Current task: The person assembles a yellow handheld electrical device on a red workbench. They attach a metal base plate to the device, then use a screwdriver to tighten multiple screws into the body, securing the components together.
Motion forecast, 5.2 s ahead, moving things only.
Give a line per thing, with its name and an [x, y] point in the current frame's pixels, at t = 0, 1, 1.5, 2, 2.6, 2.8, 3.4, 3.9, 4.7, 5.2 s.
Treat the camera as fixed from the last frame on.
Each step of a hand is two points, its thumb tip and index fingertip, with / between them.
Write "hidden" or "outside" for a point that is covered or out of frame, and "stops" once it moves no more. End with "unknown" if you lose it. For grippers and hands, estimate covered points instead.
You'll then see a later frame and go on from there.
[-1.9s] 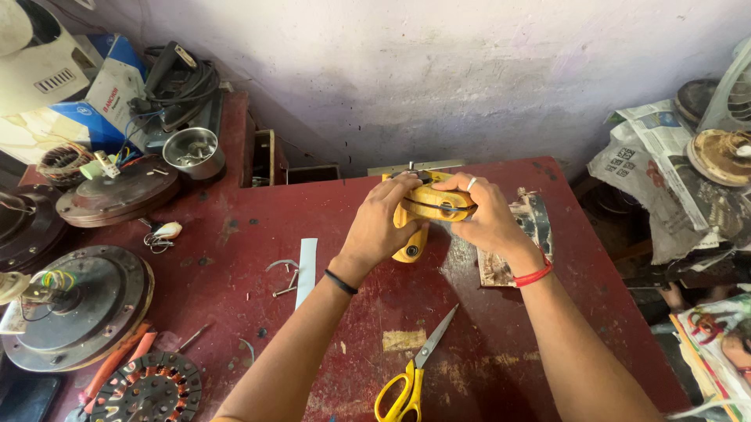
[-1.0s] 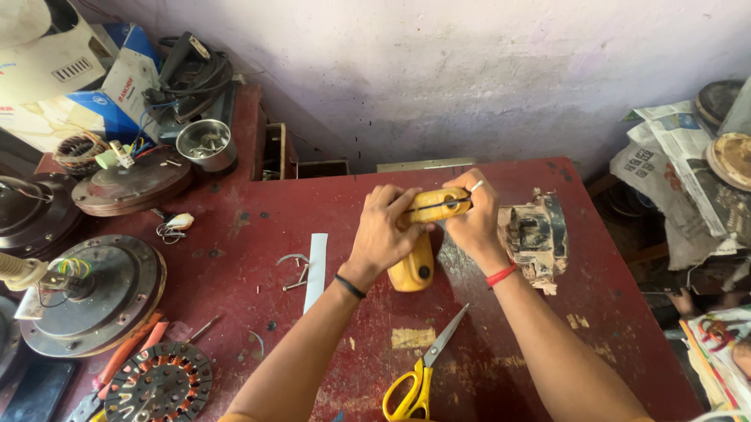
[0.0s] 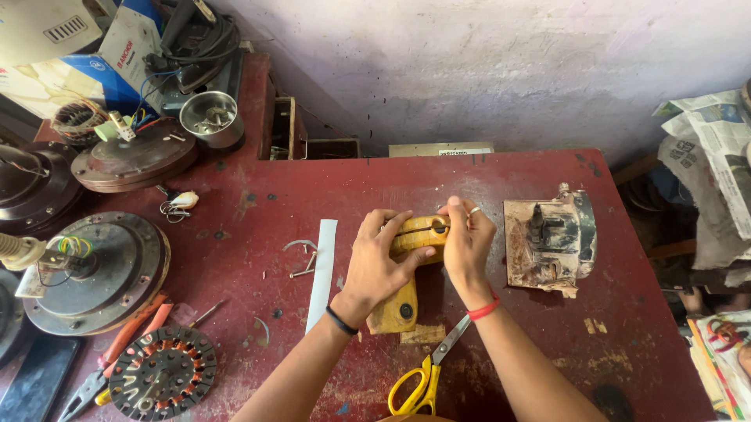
yellow power tool body: [408, 260] [410, 260] [404, 268] [412, 263] [407, 268] [410, 267] [408, 267] [397, 262] [421, 245] [429, 243]
left hand: [430, 253]/[408, 214] [426, 253]/[413, 217] [414, 261]/[429, 227] [415, 240]/[418, 231] [415, 219]/[410, 219] [413, 217]/[411, 214] [397, 212]/[408, 212] [433, 226]/[425, 239] [417, 233]/[419, 230] [392, 252]/[384, 233]
right hand: [454, 200]/[440, 217] [453, 209]/[442, 235] [420, 275]/[412, 248] [414, 273]/[424, 264] [425, 245]/[429, 260] [423, 242]/[429, 256] [409, 250]/[432, 262] [416, 273]/[427, 258] [421, 251]/[430, 246] [413, 294]/[416, 277]

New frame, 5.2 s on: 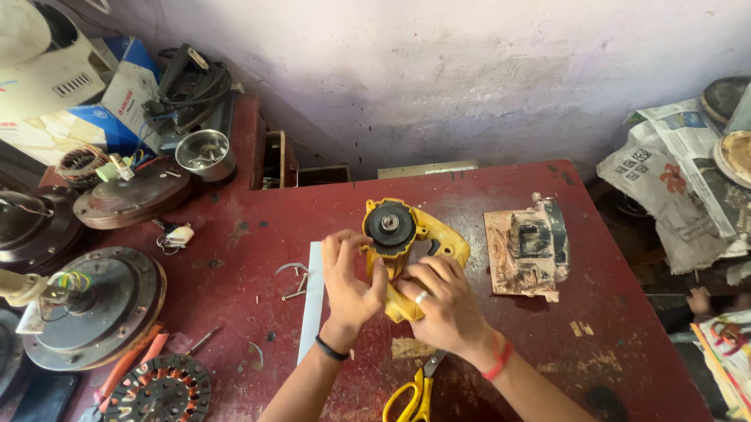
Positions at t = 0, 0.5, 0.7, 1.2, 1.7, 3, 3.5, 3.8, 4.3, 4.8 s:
yellow power tool body: [411, 252] [413, 255] [406, 272] [391, 284] [416, 268] [405, 251] [405, 256] [394, 245] [390, 238] [390, 236]
left hand: [377, 262]/[367, 244] [394, 274]/[398, 271] [381, 300]/[391, 285] [373, 313]/[375, 301] [390, 288]/[387, 275] [369, 187]/[366, 220] [372, 186]/[364, 225] [357, 232]/[361, 242] [342, 206]/[341, 211] [341, 201]/[344, 207]
right hand: [399, 301]/[401, 285] [474, 253]/[467, 256] [445, 288]/[439, 276] [436, 304]/[432, 288] [466, 283]/[452, 276] [420, 178]/[435, 213] [417, 177]/[432, 214] [436, 204]/[422, 238] [415, 255]/[405, 265] [463, 253]/[469, 250]

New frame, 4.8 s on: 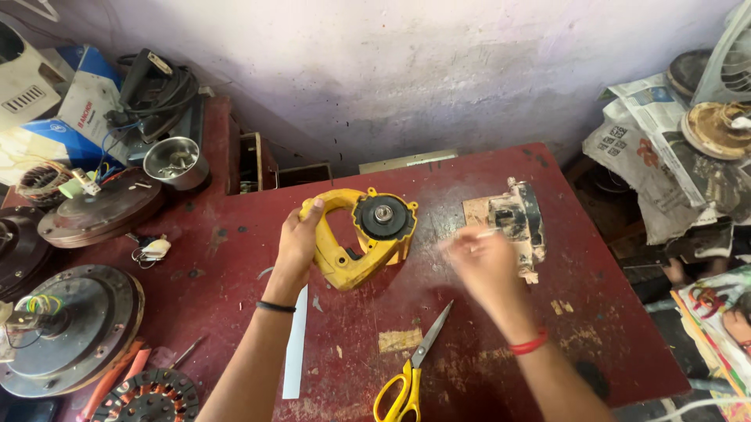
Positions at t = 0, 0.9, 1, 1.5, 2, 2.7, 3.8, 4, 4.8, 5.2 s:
yellow power tool body: [361, 234] [329, 250] stops
metal base plate with gear housing: [509, 225] [505, 212] [494, 206] [398, 180] [382, 212] [415, 156] [389, 186] [387, 189] [395, 193] [395, 195]
left hand: [318, 200]/[322, 206] [315, 210]/[302, 196] [351, 216]/[349, 204] [346, 197]/[380, 186] [294, 203]/[363, 184] [354, 197]/[377, 204] [352, 160]/[353, 152] [350, 169]/[348, 156] [350, 174]/[354, 173] [350, 174]/[355, 175]
right hand: [442, 245]/[449, 241] [538, 208]/[535, 186] [532, 199]/[521, 176] [407, 235]/[448, 164] [389, 259]/[405, 241] [448, 187]/[464, 116] [399, 234]/[373, 193] [402, 231]/[371, 198] [451, 183]/[435, 174] [459, 178]/[450, 193]

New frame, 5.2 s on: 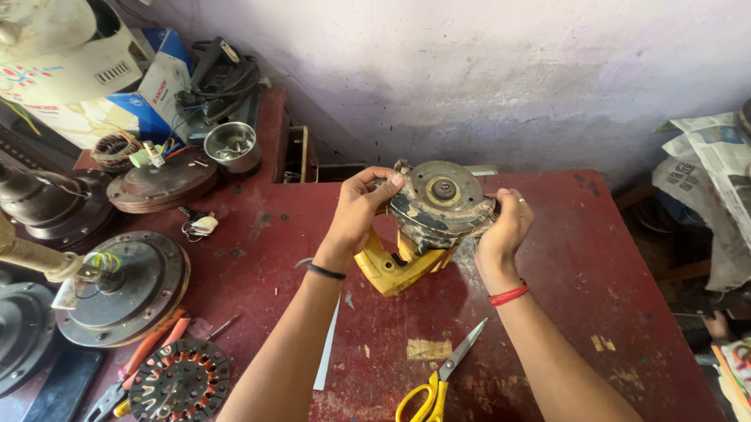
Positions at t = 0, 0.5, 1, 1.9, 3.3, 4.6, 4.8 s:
yellow power tool body: [397, 252] [397, 252] [397, 252] [422, 260] [427, 284] [411, 277] [409, 278]
metal base plate with gear housing: [440, 203] [441, 203] [442, 204] [435, 200] [417, 224] [446, 205] [436, 209]
left hand: [398, 177]/[401, 178] [398, 174]/[405, 175] [398, 181]/[403, 179] [407, 210]/[402, 204] [381, 189]/[397, 196] [415, 175]/[415, 165] [416, 176]/[417, 165]
right hand: [504, 194]/[493, 208] [509, 199]/[502, 218] [507, 199]/[498, 218] [479, 163]/[469, 175] [377, 180]/[396, 125] [506, 106]/[525, 162] [487, 119]/[489, 175]

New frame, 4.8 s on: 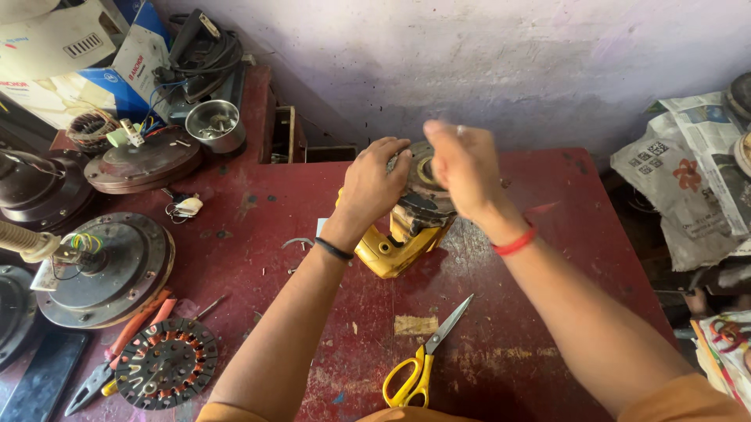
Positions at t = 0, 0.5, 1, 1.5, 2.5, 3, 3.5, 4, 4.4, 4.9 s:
yellow power tool body: [393, 238] [388, 239] [385, 228] [375, 217] [378, 220] [379, 225] [370, 212] [390, 240] [396, 245] [397, 249]
metal base plate with gear housing: [425, 188] [427, 184] [430, 192] [423, 209] [425, 205] [426, 199] [424, 199] [431, 187] stops
left hand: [406, 154]/[407, 144] [406, 151]/[405, 139] [403, 139]/[386, 123] [420, 137]/[415, 143] [427, 140]/[408, 127] [406, 141]/[399, 143] [339, 199]/[357, 207] [367, 246]/[384, 249] [377, 257]/[391, 258] [363, 246]/[371, 243]
right hand: [472, 93]/[475, 148] [438, 122]/[455, 163] [490, 192]/[478, 207] [471, 197]/[466, 181] [455, 172]/[458, 181] [453, 158]/[451, 162] [417, 246]/[429, 200] [466, 221]/[465, 171] [470, 212]/[483, 168] [453, 251]/[458, 234]

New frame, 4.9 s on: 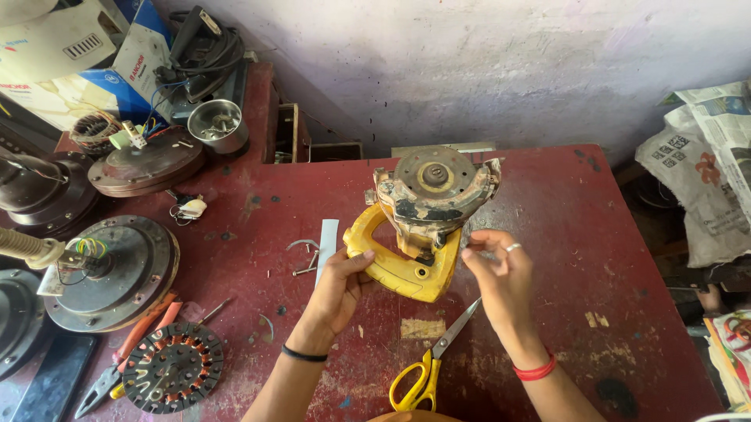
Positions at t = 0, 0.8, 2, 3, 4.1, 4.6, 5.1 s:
yellow power tool body: [405, 252] [451, 267] [462, 213] [458, 240] [439, 244] stops
metal base plate with gear housing: [434, 190] [451, 187] [404, 232] [423, 251] [391, 231] stops
long metal screw: [305, 271] [305, 271] [305, 271] [305, 271] [305, 271] [295, 271] [414, 282]
left hand: [369, 251]/[378, 247] [445, 221]/[439, 201] [418, 281]/[431, 255] [453, 199]/[450, 176] [236, 244]/[240, 234] [302, 265]/[296, 260] [394, 286]/[398, 274]
right hand: [463, 255]/[468, 237] [435, 273]/[426, 239] [458, 273]/[454, 234] [497, 248]/[509, 236] [378, 163]/[411, 190] [439, 378]/[471, 379] [409, 350]/[418, 334]

